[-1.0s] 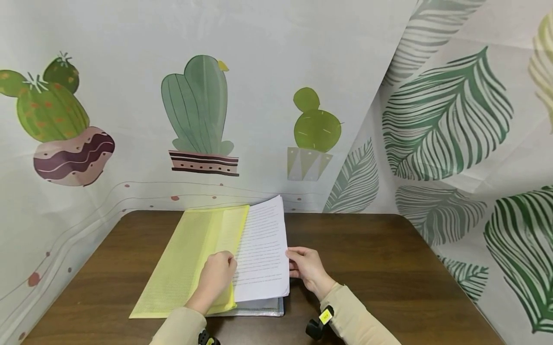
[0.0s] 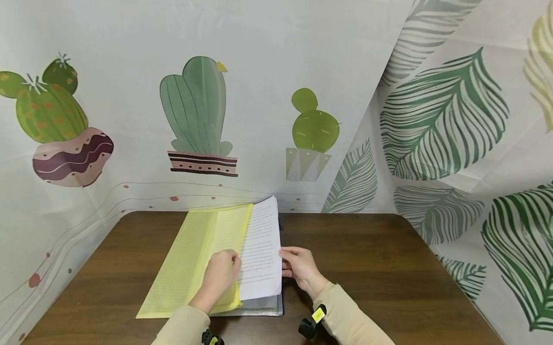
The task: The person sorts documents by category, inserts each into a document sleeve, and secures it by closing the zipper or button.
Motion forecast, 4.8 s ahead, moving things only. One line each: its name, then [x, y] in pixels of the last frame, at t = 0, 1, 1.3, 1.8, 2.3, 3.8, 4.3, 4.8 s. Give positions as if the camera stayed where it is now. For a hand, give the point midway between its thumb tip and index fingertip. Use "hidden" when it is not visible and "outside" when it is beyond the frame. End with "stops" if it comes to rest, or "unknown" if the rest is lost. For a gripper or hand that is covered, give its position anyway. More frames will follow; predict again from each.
yellow zippered document sleeve: [200, 260] [204, 259] [205, 259] [207, 259] [208, 258] [213, 258] stops
white printed text document: [240, 252] [235, 253] [233, 253] [229, 253] [227, 254] [219, 256] stops
left hand: [238, 262] [241, 261] [241, 259] [242, 256] [244, 257] [244, 252] stops
right hand: [279, 252] [272, 250] [270, 250] [266, 251] [264, 251] [257, 252] stops

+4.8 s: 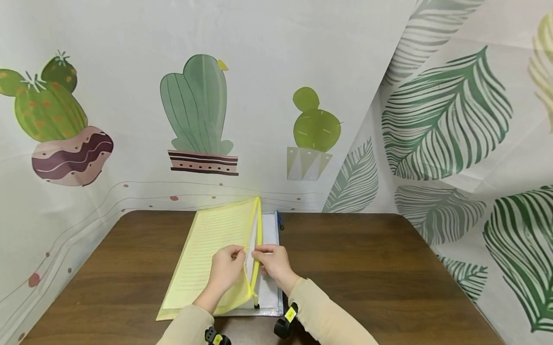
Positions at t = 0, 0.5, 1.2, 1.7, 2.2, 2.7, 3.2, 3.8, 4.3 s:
left hand: [245, 251] [242, 250] [244, 253] [255, 274] [255, 288] stops
right hand: [254, 252] [254, 266] [255, 295] [260, 296] [261, 301] [262, 300] [262, 296] [261, 290] [261, 287]

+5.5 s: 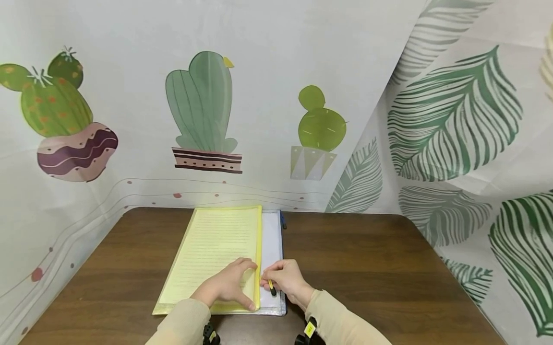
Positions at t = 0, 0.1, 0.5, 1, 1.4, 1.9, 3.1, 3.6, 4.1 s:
right hand: [263, 277] [263, 276] [263, 272] [263, 268] [264, 264] [263, 260] [263, 250] [263, 246] [263, 241]

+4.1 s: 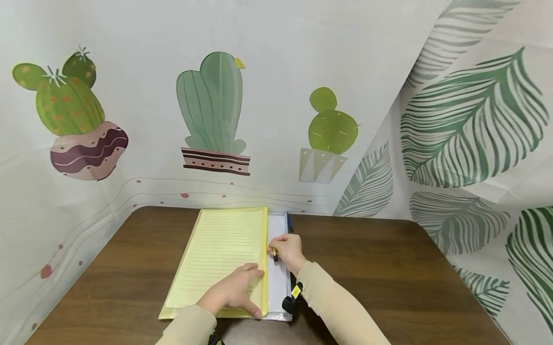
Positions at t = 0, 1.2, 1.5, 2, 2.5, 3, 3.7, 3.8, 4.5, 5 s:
right hand: [270, 244] [269, 231] [269, 228] [269, 222] [269, 218] [269, 213] [267, 202] [267, 201] [266, 198] [273, 216]

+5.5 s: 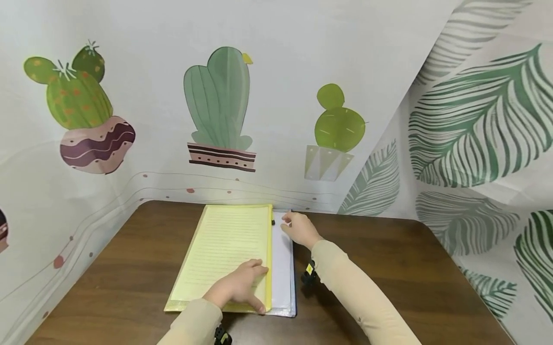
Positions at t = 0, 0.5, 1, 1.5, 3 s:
yellow zippered document sleeve: [227, 257] [228, 258] [223, 256] [205, 256] hidden
white printed text document: [227, 255] [228, 256] [223, 254] [205, 254] hidden
left hand: [268, 291] [273, 286] [265, 281] [245, 274] unknown
right hand: [282, 223] [293, 231] [306, 238] [323, 242] unknown

